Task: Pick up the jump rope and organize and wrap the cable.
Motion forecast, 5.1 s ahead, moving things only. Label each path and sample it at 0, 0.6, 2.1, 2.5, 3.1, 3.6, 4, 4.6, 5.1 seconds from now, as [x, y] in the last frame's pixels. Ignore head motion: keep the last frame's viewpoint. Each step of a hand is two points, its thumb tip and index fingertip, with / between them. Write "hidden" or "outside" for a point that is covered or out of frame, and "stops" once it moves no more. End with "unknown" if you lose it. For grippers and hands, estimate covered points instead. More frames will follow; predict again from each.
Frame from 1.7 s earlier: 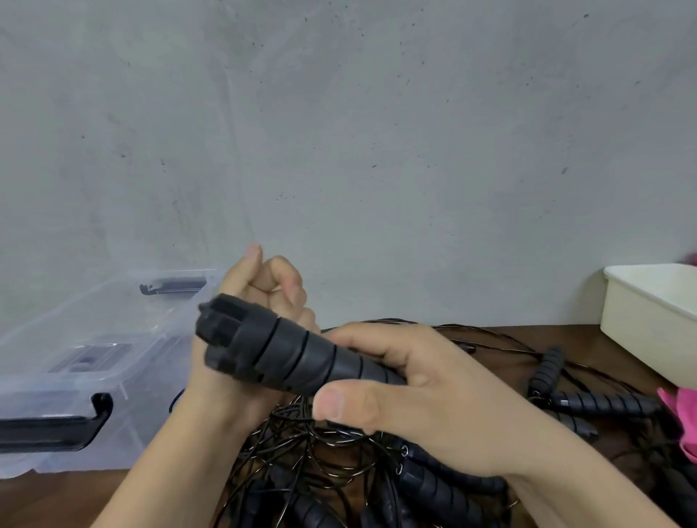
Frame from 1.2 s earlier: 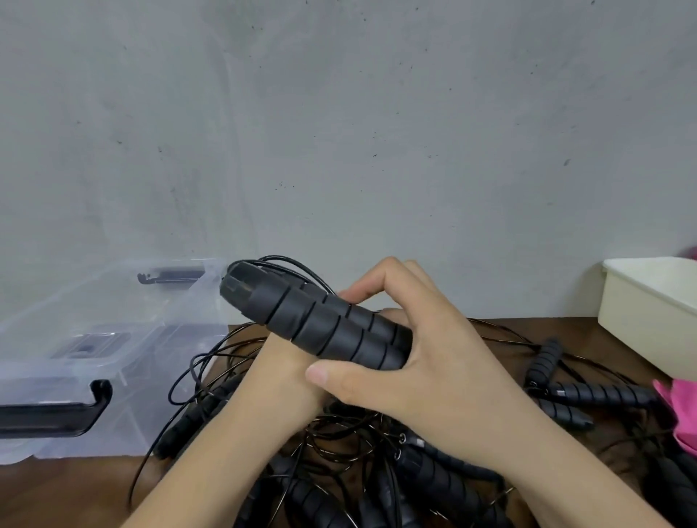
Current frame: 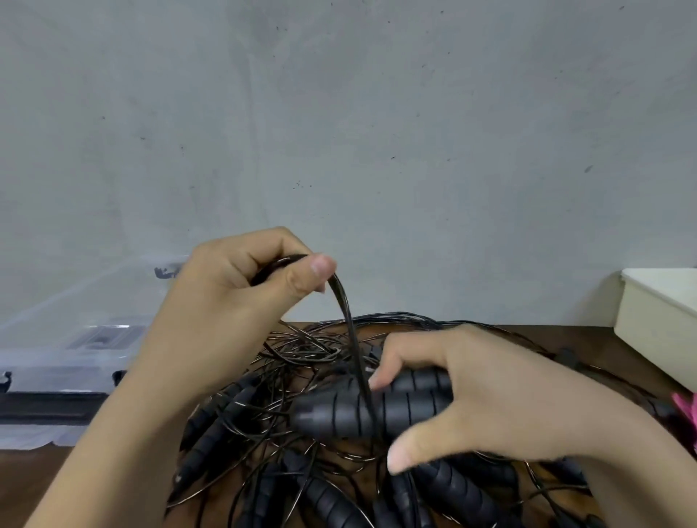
black jump rope with foam handles: [376, 407] [426, 287] [385, 307] [466, 233] [385, 391] [422, 253] [446, 249] [398, 416] [430, 253]
left hand: [327, 264]/[319, 284] [394, 314]/[397, 369] [371, 315]/[375, 348] [450, 337]/[436, 377] [367, 295]/[354, 316] [400, 298]/[404, 345] [434, 322]/[394, 357] [378, 321]/[364, 331] [428, 326]/[429, 352]
right hand: [396, 468]/[384, 396] [417, 337]/[448, 271] [424, 343]/[427, 315] [470, 249]/[482, 242] [424, 331]/[406, 373] [497, 251]/[468, 270] [460, 258]/[465, 252] [440, 359]/[429, 378] [519, 238]/[477, 276]

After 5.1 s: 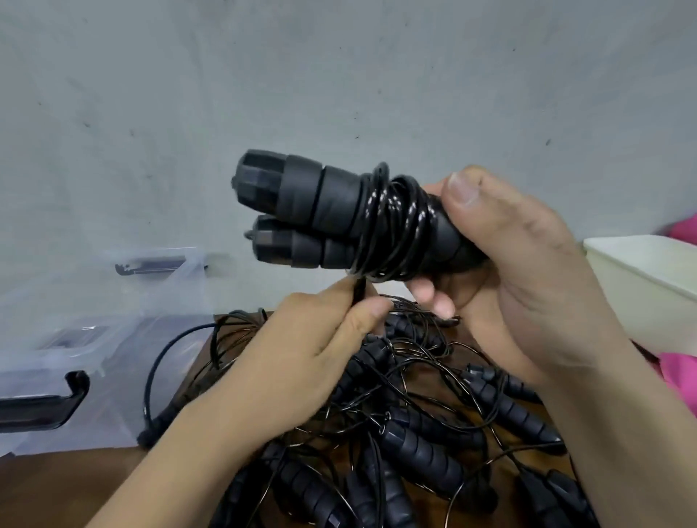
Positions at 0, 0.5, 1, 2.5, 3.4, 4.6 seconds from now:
black jump rope with foam handles: [376, 223] [403, 200] [382, 289] [361, 258] [352, 267] [271, 245]
left hand: [380, 298]/[386, 326] [367, 301]/[362, 326] [320, 297]/[328, 306] [384, 319]/[368, 330] [381, 312]/[389, 371] [286, 227]/[282, 248]
right hand: [454, 199]/[422, 243] [422, 215]/[430, 206] [384, 284]/[393, 286] [368, 257]/[392, 263] [428, 206]/[432, 259] [318, 325]/[301, 287]

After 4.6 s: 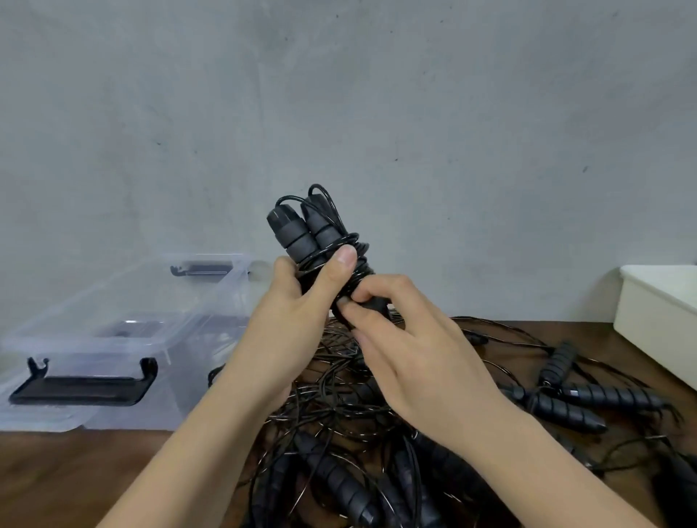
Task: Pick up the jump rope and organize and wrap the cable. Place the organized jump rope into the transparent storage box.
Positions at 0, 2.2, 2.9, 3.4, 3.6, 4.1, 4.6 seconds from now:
black jump rope with foam handles: [330, 259] [183, 326] hidden hidden hidden [96, 338] [101, 284]
left hand: [351, 246]/[336, 261] [193, 320]/[199, 301] [154, 342]/[168, 337] [127, 331]/[159, 334] [123, 337]/[143, 337] [116, 378]/[111, 354] [100, 300]/[87, 303]
right hand: [366, 332]/[352, 297] [143, 344]/[164, 353] [140, 347]/[165, 356] [138, 346]/[160, 354] [139, 346]/[158, 354] [138, 346]/[163, 356] [132, 346]/[145, 331]

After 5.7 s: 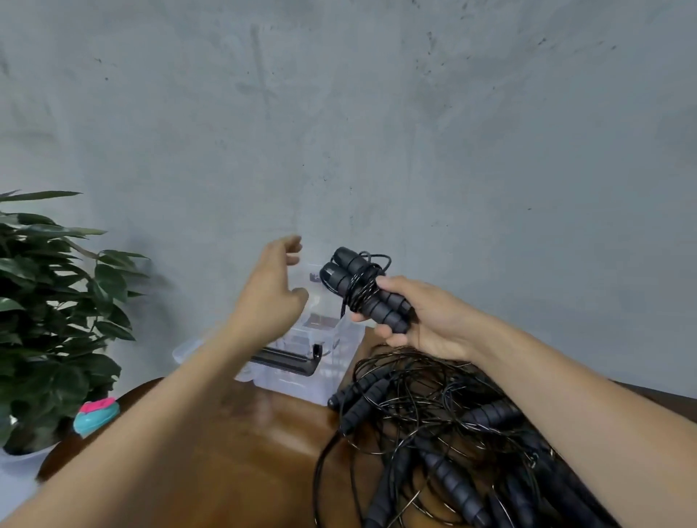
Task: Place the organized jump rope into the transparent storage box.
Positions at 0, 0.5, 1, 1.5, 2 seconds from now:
black jump rope with foam handles: [365, 287] [361, 225] [378, 220] [344, 237] [319, 218]
left hand: [297, 290]/[302, 242] [360, 250]/[365, 267] [373, 234]/[366, 244] [327, 248]/[332, 242] [322, 246]/[321, 262]
right hand: [375, 283]/[359, 298] [378, 229]/[356, 241] [384, 238]/[385, 220] [377, 228]/[351, 225] [332, 231]/[337, 217]

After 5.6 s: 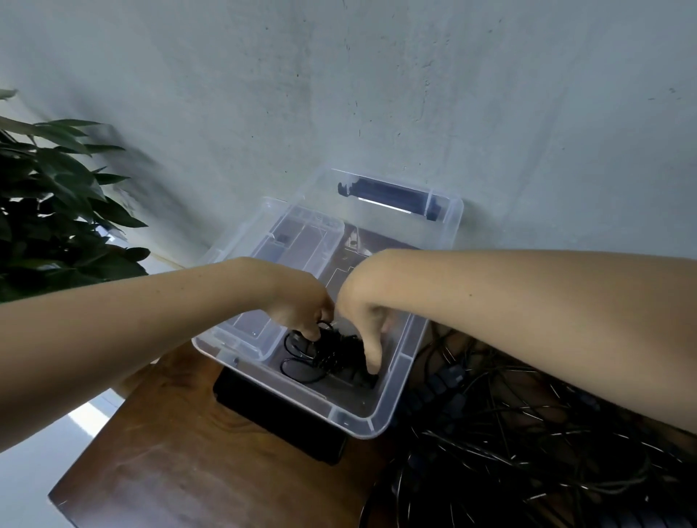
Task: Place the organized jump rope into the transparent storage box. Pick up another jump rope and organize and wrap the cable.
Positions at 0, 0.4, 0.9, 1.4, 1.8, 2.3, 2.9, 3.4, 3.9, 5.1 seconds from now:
left hand: [320, 336]/[327, 320] [332, 328]/[345, 315] [374, 259]/[377, 257] [692, 449]/outside outside outside outside outside outside outside
right hand: [368, 368]/[379, 340] [355, 317]/[361, 289] [424, 240]/[402, 234] outside outside outside outside outside outside unknown

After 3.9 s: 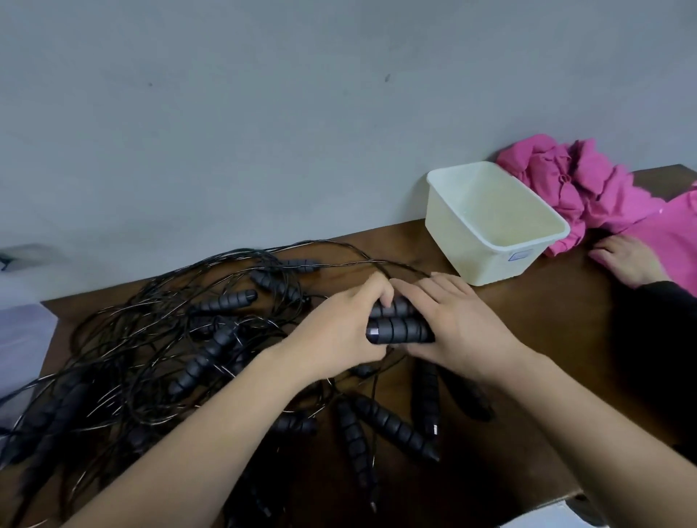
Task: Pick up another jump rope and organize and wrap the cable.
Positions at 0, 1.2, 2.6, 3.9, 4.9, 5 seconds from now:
black jump rope with foam handles: [403, 322] [127, 214] [0, 250] [51, 208] [41, 220] [31, 221]
left hand: [383, 345]/[386, 307] [165, 271]/[180, 284] outside outside outside outside
right hand: [402, 341]/[397, 283] [80, 265]/[93, 241] outside [11, 225]/[14, 196] [6, 246]/[42, 205] outside/[29, 206]

